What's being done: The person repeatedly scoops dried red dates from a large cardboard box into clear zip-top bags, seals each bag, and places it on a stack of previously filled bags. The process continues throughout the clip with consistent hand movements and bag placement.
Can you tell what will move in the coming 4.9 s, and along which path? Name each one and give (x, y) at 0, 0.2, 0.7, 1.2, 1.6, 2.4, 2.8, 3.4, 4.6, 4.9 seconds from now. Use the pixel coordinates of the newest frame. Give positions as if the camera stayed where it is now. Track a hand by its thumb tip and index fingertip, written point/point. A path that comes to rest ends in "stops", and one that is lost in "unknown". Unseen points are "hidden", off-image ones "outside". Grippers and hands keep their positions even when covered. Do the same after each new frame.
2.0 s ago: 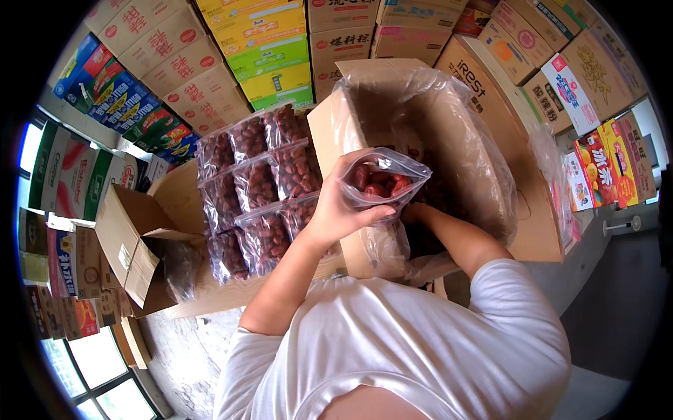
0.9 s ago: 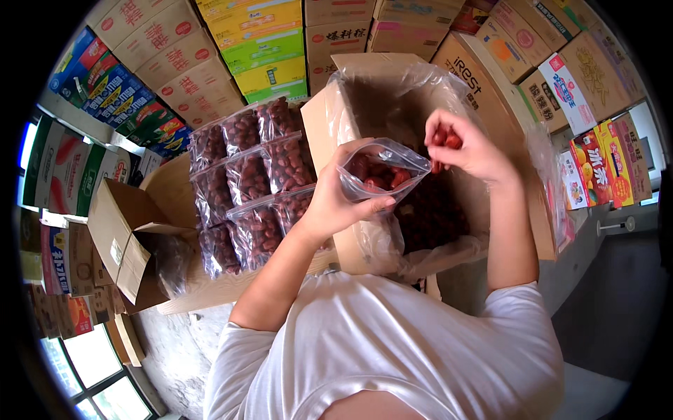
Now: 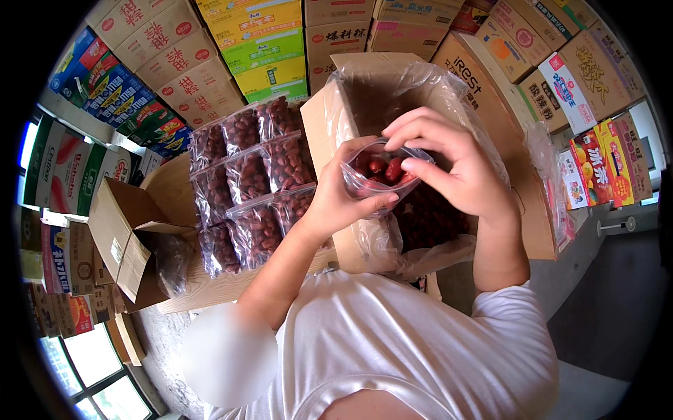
clear zip bag of red dates: (383, 172) (383, 171) (378, 176) (379, 183) (396, 174) (394, 188) (392, 191) (394, 194) (399, 196) (399, 197)
left hand: (395, 200)/(376, 143) (393, 198)/(374, 144) (391, 203)/(369, 147) (342, 177)/(340, 168) (355, 176)/(349, 175) (376, 178)/(372, 174) (373, 179)/(372, 173) (377, 183)/(376, 176) (383, 184)/(382, 177) (383, 186)/(383, 177)
right hand: (406, 170)/(400, 147) (421, 178)/(424, 156) (429, 165)/(435, 163) (428, 164)/(433, 164) (447, 157)/(452, 158) (437, 168)/(445, 164) (431, 176)/(445, 173) (430, 182)/(445, 177) (424, 182)/(437, 175) (417, 182)/(428, 174)

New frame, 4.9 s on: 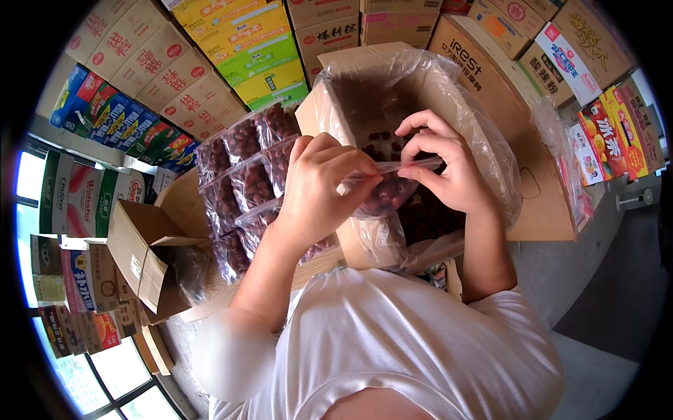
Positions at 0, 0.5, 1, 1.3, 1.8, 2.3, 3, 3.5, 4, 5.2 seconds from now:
clear zip bag of red dates: (386, 191) (381, 194) (372, 191) (371, 192) (374, 193) (375, 190) (345, 191) (275, 239) (245, 254) (228, 252)
left hand: (369, 182)/(366, 174) (369, 185)/(363, 171) (339, 181)/(336, 175) (347, 184)/(346, 174) (356, 182)/(354, 174) (365, 183)/(362, 174) (319, 181)/(308, 183) (284, 263)/(265, 219) (256, 276)/(253, 261) (261, 252)/(244, 229)
right hand: (405, 175)/(414, 164) (391, 174)/(401, 164) (390, 173)/(401, 164) (389, 173)/(400, 165) (386, 175)/(398, 167) (398, 172)/(411, 162) (404, 158)/(412, 158) (316, 190)/(319, 190) (285, 212)/(284, 197) (283, 251)/(271, 223)

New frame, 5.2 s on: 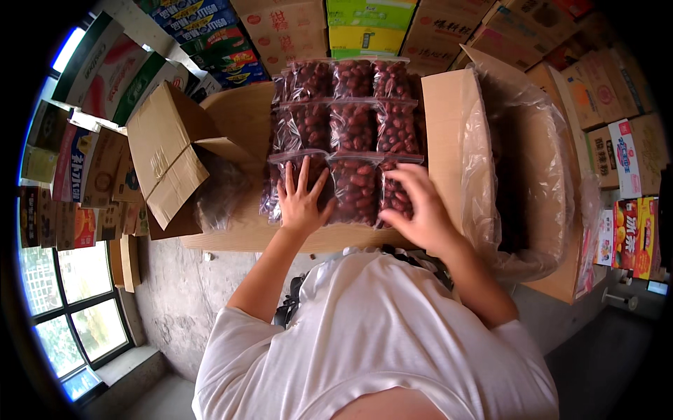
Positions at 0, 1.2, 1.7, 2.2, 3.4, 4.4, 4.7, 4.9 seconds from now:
clear zip bag of red dates: (301, 187) (397, 190) stops
empty clear zip bag: hidden hidden (223, 194) (285, 194) (414, 200) (494, 153) (469, 132) (478, 130)
left hand: (331, 201)/(325, 169) (268, 185)/(255, 171) (245, 213)/(236, 201) (258, 196)/(251, 205) (379, 173)/(380, 175) (485, 176)/(457, 130) (470, 178)/(450, 147) (471, 178)/(465, 147)
right hand: (388, 210)/(392, 176) (359, 226)/(356, 177) (378, 218)/(394, 176) (381, 214)/(392, 168) (501, 219)/(504, 204) (542, 226)/(559, 223) (544, 222)/(551, 223) (548, 218)/(554, 219)

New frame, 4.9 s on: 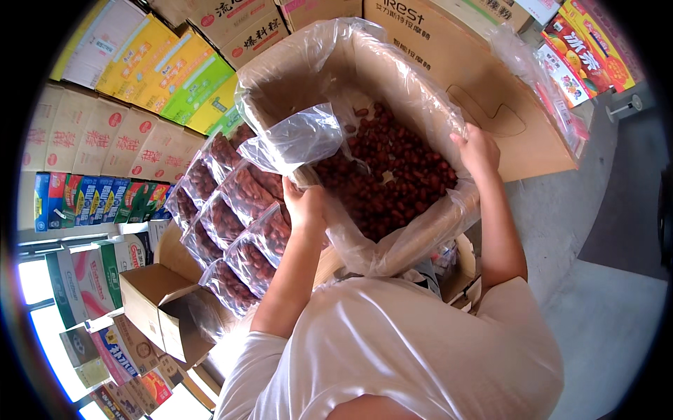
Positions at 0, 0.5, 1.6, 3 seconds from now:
empty clear zip bag: (292, 140) (168, 89) (246, 85) (299, 120)
large plastic-lined cardboard box of dates: (360, 144) (318, 67) (328, 94) (352, 149)
left hand: (319, 188)/(298, 163) (236, 170)/(190, 128) (276, 147)/(247, 113) (303, 170)/(273, 136)
right hand: (455, 134)/(467, 126) (529, 57)/(538, 57) (457, 86)/(468, 84) (461, 115)/(479, 87)

